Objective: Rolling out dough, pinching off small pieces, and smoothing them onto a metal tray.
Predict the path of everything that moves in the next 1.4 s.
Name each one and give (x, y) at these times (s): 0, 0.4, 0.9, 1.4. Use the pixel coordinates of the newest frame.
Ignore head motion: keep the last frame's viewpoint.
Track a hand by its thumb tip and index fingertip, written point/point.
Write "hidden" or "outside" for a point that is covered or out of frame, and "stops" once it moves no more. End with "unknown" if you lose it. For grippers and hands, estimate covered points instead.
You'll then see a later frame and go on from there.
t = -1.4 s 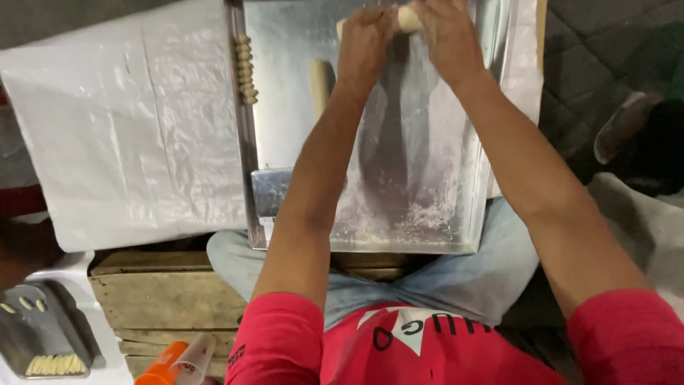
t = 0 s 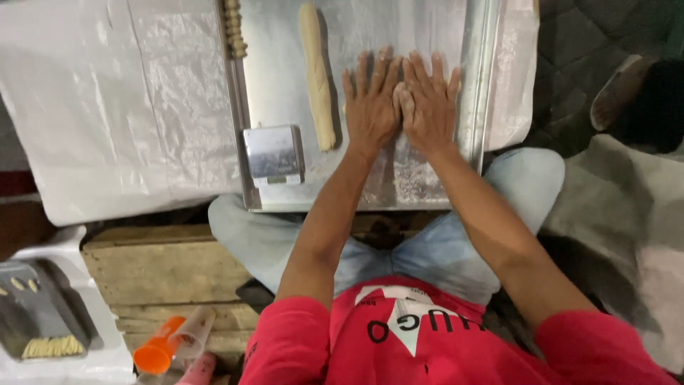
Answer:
pale dough log: (399, 101) (392, 58) (399, 154) (413, 66)
left hand: (401, 88)/(396, 57) (388, 15)/outside (393, 163)/(392, 140) (404, 47)/(390, 11)
right hand: (405, 92)/(406, 59) (397, 24)/outside (409, 170)/(410, 144) (413, 42)/(421, 8)

